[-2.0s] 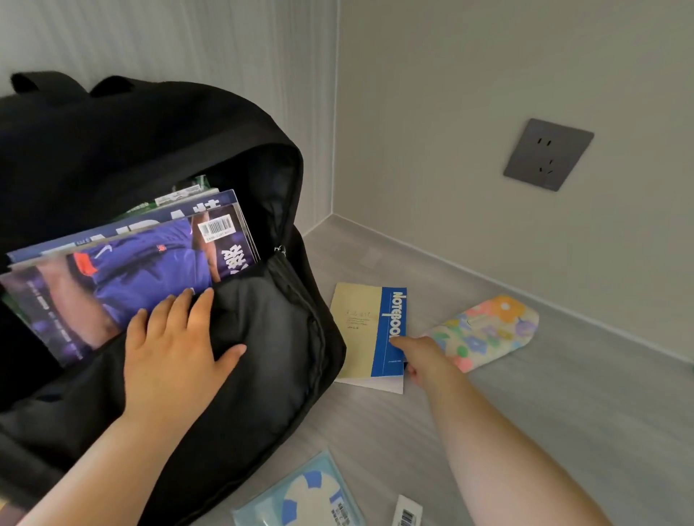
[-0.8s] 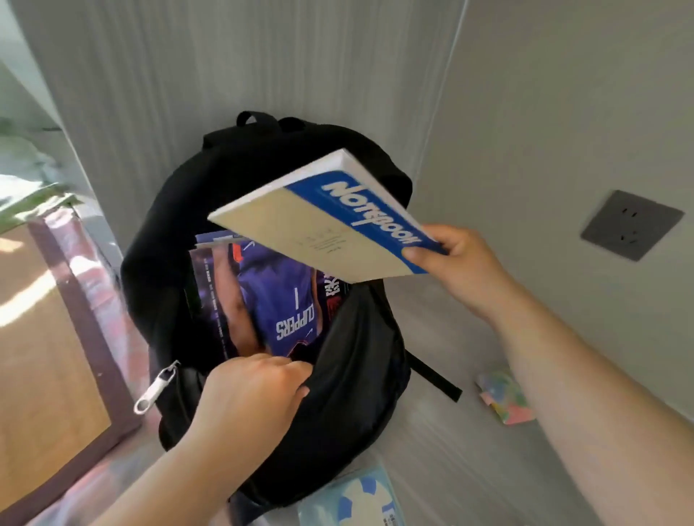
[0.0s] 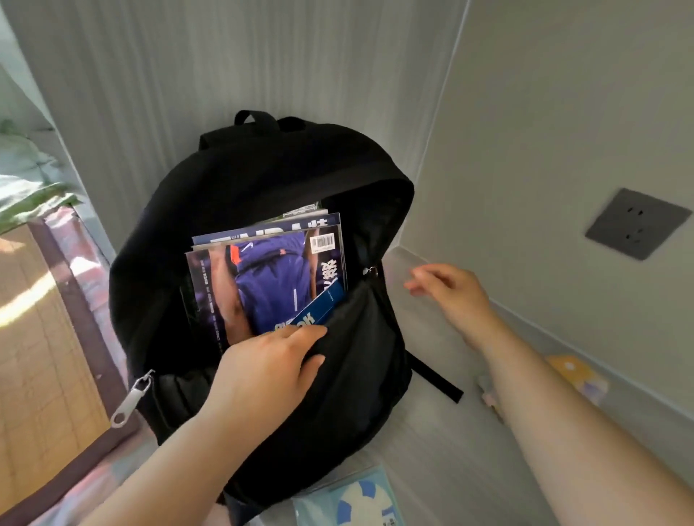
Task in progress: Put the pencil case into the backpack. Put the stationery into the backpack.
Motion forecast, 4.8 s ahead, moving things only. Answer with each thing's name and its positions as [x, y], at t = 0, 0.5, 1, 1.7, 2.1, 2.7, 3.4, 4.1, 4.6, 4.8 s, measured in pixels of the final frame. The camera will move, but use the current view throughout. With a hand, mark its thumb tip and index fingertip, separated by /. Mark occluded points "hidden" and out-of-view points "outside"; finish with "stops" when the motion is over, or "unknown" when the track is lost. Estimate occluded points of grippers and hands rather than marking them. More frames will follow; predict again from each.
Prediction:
black Nike backpack: [266, 309] [262, 289] [262, 288] [243, 297] [252, 302] [295, 307] [292, 309] [287, 304] [284, 290] [284, 290]
floral pencil case: [553, 382] [553, 382] [518, 377] [520, 357] [504, 257] [245, 301] [293, 322] [293, 328] [332, 301] [332, 301]
left hand: [313, 383]/[315, 344] [351, 338]/[351, 341] [323, 346]/[340, 335] [307, 357]/[294, 337] [300, 408]/[293, 389] [267, 413]/[270, 386] [248, 402]/[263, 388] [245, 378]/[253, 373] outside outside
right hand: [410, 274]/[400, 277] [570, 391]/[557, 404] [523, 404]/[517, 385] [510, 383]/[514, 375] [493, 304]/[495, 278] [299, 273]/[273, 282] [306, 319]/[298, 321] [300, 312]/[293, 292] [514, 458]/[499, 440] outside

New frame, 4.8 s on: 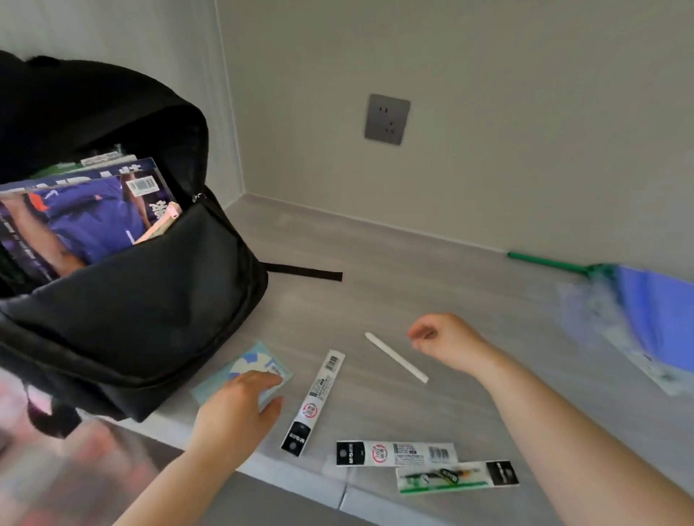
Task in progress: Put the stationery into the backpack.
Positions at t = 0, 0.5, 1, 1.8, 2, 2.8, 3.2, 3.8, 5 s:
light blue stationery packet: [245, 375] [245, 375] [245, 375] [245, 375] [245, 375] [245, 375] [245, 375] [245, 375] [253, 395]
white pen: [396, 357] [396, 357] [396, 357] [396, 357] [415, 363] [514, 392] [591, 524] [519, 449] [334, 365]
green and white pen refill pack: [313, 402] [325, 395] [337, 403] [261, 358] [262, 354] [377, 381] [440, 423] [331, 393] [237, 398]
white pen refill pack with barcode: [396, 453] [396, 453] [391, 455] [407, 367] [397, 350] [505, 365] [598, 508] [520, 431] [317, 348]
green and white pen refill pack: [455, 477] [449, 481] [447, 464] [429, 382] [418, 363] [544, 401] outside [569, 467] hidden
black and white pen refill pack: hidden outside outside outside outside outside [610, 525] [548, 455] [319, 353]
left hand: [279, 386]/[281, 362] [322, 418]/[312, 377] [323, 410]/[321, 384] [253, 364]/[254, 354] [249, 360]/[251, 351] [371, 382]/[381, 386] [433, 423]/[441, 426] [338, 407]/[334, 380] [253, 390]/[225, 367]
right hand: [412, 344]/[405, 337] [456, 476]/[436, 414] [446, 448]/[412, 420] [419, 374]/[410, 369] [401, 356]/[401, 342] [523, 382]/[519, 372] outside/[614, 507] [541, 449]/[530, 442] [327, 363]/[335, 368]

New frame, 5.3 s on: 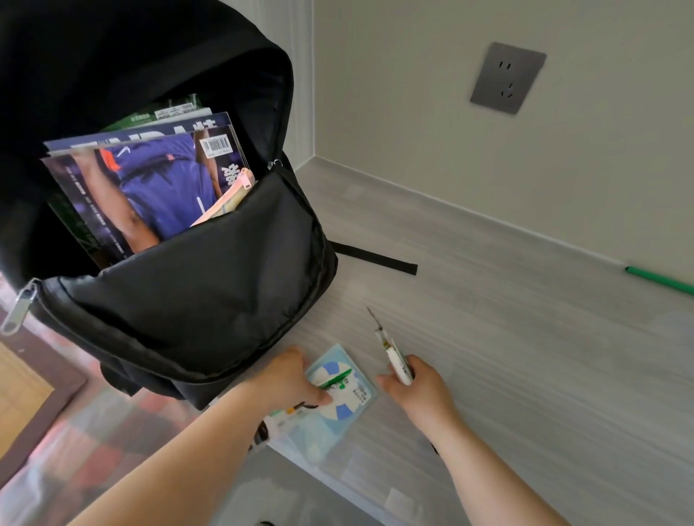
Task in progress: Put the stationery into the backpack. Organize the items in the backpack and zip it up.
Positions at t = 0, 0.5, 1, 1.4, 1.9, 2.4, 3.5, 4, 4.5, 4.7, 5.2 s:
black Nike backpack: [163, 206] [163, 206] [163, 206] [170, 223] [163, 209] [136, 202] [149, 200] [130, 184] [60, 159] [136, 186] [122, 183]
light blue stationery packet: [325, 401] [320, 297] [262, 216] [170, 41] hidden hidden hidden hidden hidden hidden hidden
white pen: [399, 365] [373, 308] [316, 222] [241, 56] [190, 252] hidden hidden hidden hidden hidden hidden
green and white pen refill pack: [301, 403] [313, 342] [266, 257] [179, 84] hidden hidden hidden hidden hidden hidden hidden
white pen refill pack with barcode: [390, 347] [365, 269] [316, 179] outside hidden hidden hidden hidden hidden hidden hidden
black and white pen refill pack: [399, 362] [380, 319] [328, 217] [253, 42] hidden hidden hidden hidden hidden hidden hidden
stack of magazines with purple cover: [152, 184] [152, 184] [152, 184] [152, 184] [152, 184] [152, 184] [152, 184] [178, 175] [200, 167] [195, 173] [165, 200]
left hand: [331, 397]/[308, 368] [343, 305]/[331, 284] [216, 215]/[231, 180] [198, 251]/[203, 238] [159, 269]/[156, 256] [111, 222]/[130, 247] outside outside outside [151, 296]/[136, 260] [107, 278]/[122, 271]
right hand: [376, 373]/[386, 377] [325, 292]/[324, 287] [281, 216]/[272, 198] [189, 61]/[181, 20] [195, 241]/[185, 245] [176, 235]/[167, 227] [124, 119]/[81, 107] unknown

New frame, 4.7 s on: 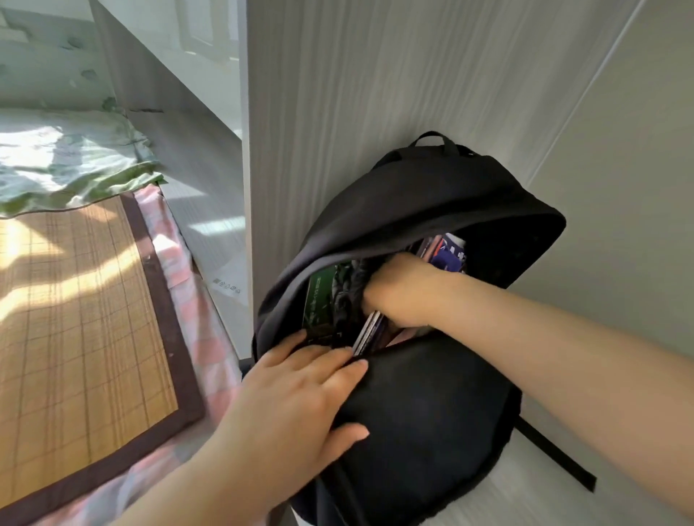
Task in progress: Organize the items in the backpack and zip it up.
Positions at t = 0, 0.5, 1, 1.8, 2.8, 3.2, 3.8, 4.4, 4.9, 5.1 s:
black Nike backpack: [401, 331] [399, 331] [403, 328] [409, 328] [410, 350] [406, 344] [397, 336] [402, 345] [418, 363] [414, 363]
stack of magazines with purple cover: [407, 293] [374, 310] [383, 328] [371, 323] [361, 329] [361, 329] [394, 309] [404, 344] [420, 381] [394, 378]
green magazine: [336, 295] [336, 295] [336, 295] [336, 295] [403, 275] [390, 287] [394, 280] [426, 293] [380, 350] [353, 350]
left hand: [374, 457]/[363, 396] [345, 420]/[356, 413] [366, 404]/[375, 414] [362, 398]/[372, 405] [252, 286]/[278, 289] [259, 309]/[271, 262] [334, 310]/[322, 296] [335, 381]/[339, 346] [346, 401]/[362, 367] [340, 395]/[355, 358]
right hand: [378, 303]/[373, 305] [381, 306]/[368, 288] [397, 335]/[381, 312] [387, 332]/[379, 317] [330, 319]/[342, 325] [383, 252]/[368, 252] [400, 248]/[388, 245] [430, 227]/[425, 212] [446, 327]/[433, 323] [394, 331]/[382, 329]

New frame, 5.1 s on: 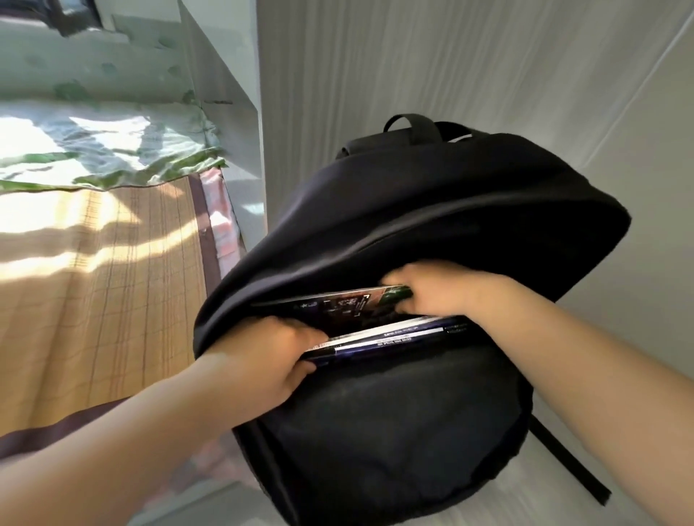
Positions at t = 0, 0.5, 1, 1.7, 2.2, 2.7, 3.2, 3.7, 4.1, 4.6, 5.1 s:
black Nike backpack: [396, 325] [390, 326] [394, 319] [391, 325] [378, 330] [366, 333] [354, 337] [349, 317] [349, 318] [357, 318] [375, 322]
stack of magazines with purple cover: [380, 339] [362, 327] [372, 295] [361, 293] [355, 292] [355, 292] [355, 292] [355, 292] hidden hidden hidden
green magazine: [342, 307] [349, 312] [362, 280] [353, 280] [328, 273] [328, 273] [328, 273] [328, 273] hidden hidden hidden
left hand: [326, 345]/[347, 318] [317, 357]/[329, 321] [283, 361]/[290, 258] [338, 348]/[339, 283] [241, 337]/[237, 328] [249, 337]/[247, 329] [216, 283]/[224, 283] [239, 282]/[211, 250] [256, 284]/[228, 297] [262, 284]/[248, 288] [363, 224]/[351, 212]
right hand: [394, 304]/[384, 301] [376, 341]/[365, 317] [392, 298]/[389, 277] [377, 305]/[370, 266] [309, 366]/[326, 295] [321, 413]/[313, 382] [285, 262]/[279, 252] [238, 261]/[240, 270] [268, 241]/[277, 256] [458, 141]/[465, 163] [516, 240]/[511, 255]

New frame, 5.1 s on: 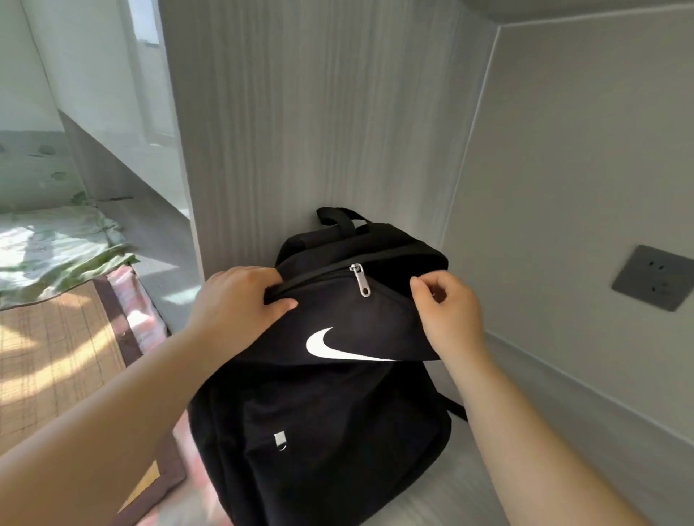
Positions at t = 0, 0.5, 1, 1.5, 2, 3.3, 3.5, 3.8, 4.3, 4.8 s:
black Nike backpack: [325, 369] [347, 367] [322, 339] [320, 351] [317, 352] [340, 343] [347, 345] [343, 340] [342, 343] [326, 345]
left hand: [296, 291]/[283, 283] [387, 307]/[379, 235] [318, 229]/[326, 201] [416, 339]/[409, 344] [374, 314]/[379, 302] [419, 209]/[394, 218] [423, 210]/[400, 220] [342, 175]/[326, 193] [324, 195]/[318, 225] [279, 246]/[267, 221]
right hand: [409, 276]/[409, 288] [439, 330]/[435, 335] [385, 316]/[394, 320] [406, 313]/[402, 314] [393, 310]/[389, 303] [423, 318]/[425, 323] [393, 262]/[401, 254] [408, 256]/[412, 261] [370, 238]/[386, 201] [358, 216]/[350, 211]

